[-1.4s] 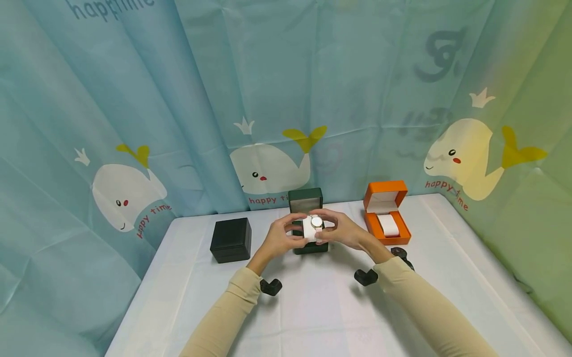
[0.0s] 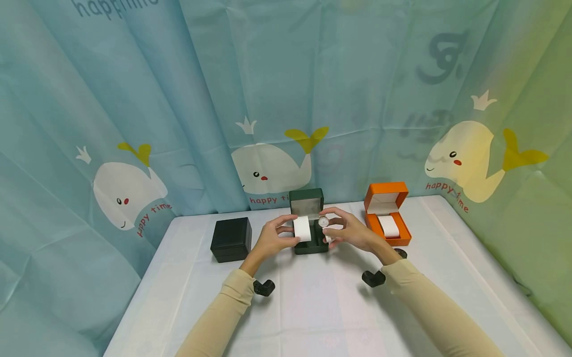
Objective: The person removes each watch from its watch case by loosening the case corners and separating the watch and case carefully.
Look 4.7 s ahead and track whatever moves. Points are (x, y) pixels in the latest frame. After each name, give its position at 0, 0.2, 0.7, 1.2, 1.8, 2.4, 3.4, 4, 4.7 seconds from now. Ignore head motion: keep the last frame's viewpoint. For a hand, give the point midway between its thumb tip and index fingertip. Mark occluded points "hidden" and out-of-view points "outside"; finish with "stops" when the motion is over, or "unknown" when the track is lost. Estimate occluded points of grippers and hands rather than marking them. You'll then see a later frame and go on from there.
white wristwatch: (324, 225) (324, 225) (326, 224) (327, 225) (324, 236) (319, 250) (315, 258) (314, 262) (315, 265)
left hand: (298, 228) (298, 228) (298, 225) (300, 223) (302, 221) stops
right hand: (321, 224) (322, 223) (324, 223) (324, 227) (321, 238) (316, 251) (312, 260) (311, 264) (311, 267)

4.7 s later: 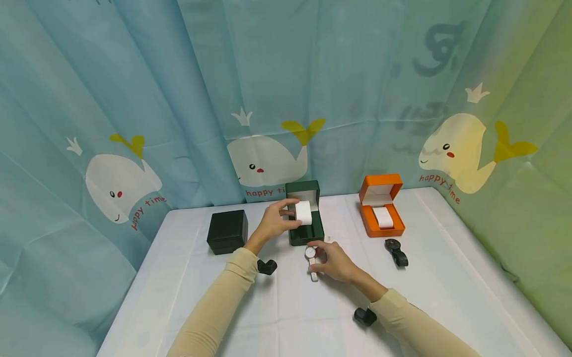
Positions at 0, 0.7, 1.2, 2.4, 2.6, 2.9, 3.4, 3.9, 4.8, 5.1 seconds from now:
left hand: (300, 212) (301, 213) (303, 217) (304, 218) (303, 219) (304, 220) (305, 222) stops
right hand: (307, 259) (309, 260) (309, 260) (308, 257) (309, 256) (313, 255) (320, 251) stops

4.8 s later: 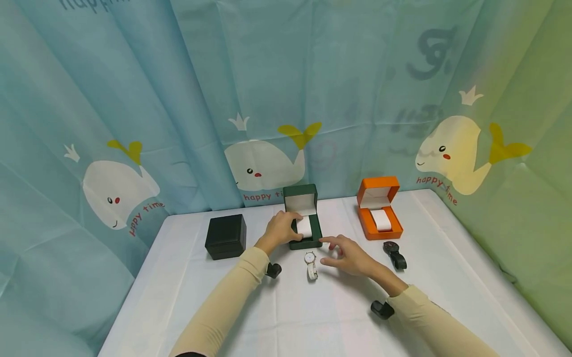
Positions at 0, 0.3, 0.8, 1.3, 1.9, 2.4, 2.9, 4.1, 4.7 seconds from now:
left hand: (303, 228) (303, 228) (303, 228) (302, 227) (293, 226) (279, 225) (263, 221) (215, 213) (209, 219)
right hand: (320, 252) (321, 252) (320, 252) (320, 250) (317, 245) (312, 241) (303, 237) (275, 233) (257, 229)

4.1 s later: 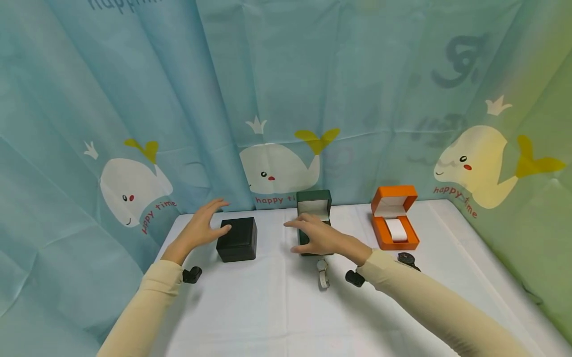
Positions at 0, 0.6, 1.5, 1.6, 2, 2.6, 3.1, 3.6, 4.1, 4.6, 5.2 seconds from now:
left hand: (228, 215) (221, 220) (217, 227) (217, 227) (216, 229) (218, 238) (224, 243) stops
right hand: (288, 239) (270, 233) (253, 230) (253, 230) (250, 231) (245, 232) (244, 234) (243, 235) stops

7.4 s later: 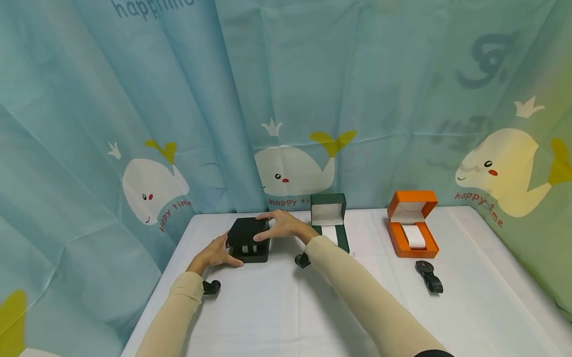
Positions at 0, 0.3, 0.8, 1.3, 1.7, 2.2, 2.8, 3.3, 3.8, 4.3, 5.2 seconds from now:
right hand: (254, 229) (254, 226) (255, 220) (258, 211) (261, 205) (264, 205) (264, 204) (264, 204) (265, 206) (269, 212) (264, 233)

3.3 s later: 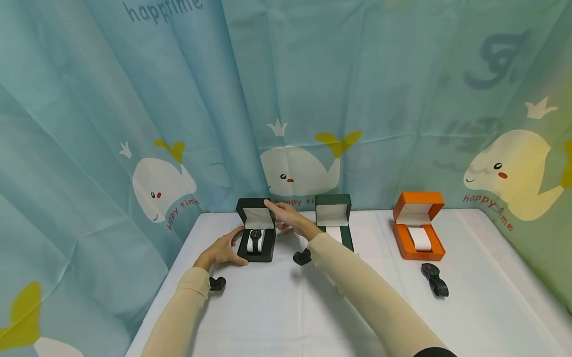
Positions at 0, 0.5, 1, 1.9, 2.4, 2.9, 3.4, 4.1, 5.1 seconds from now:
right hand: (269, 204) (270, 206) (274, 211) (269, 232) (264, 240) stops

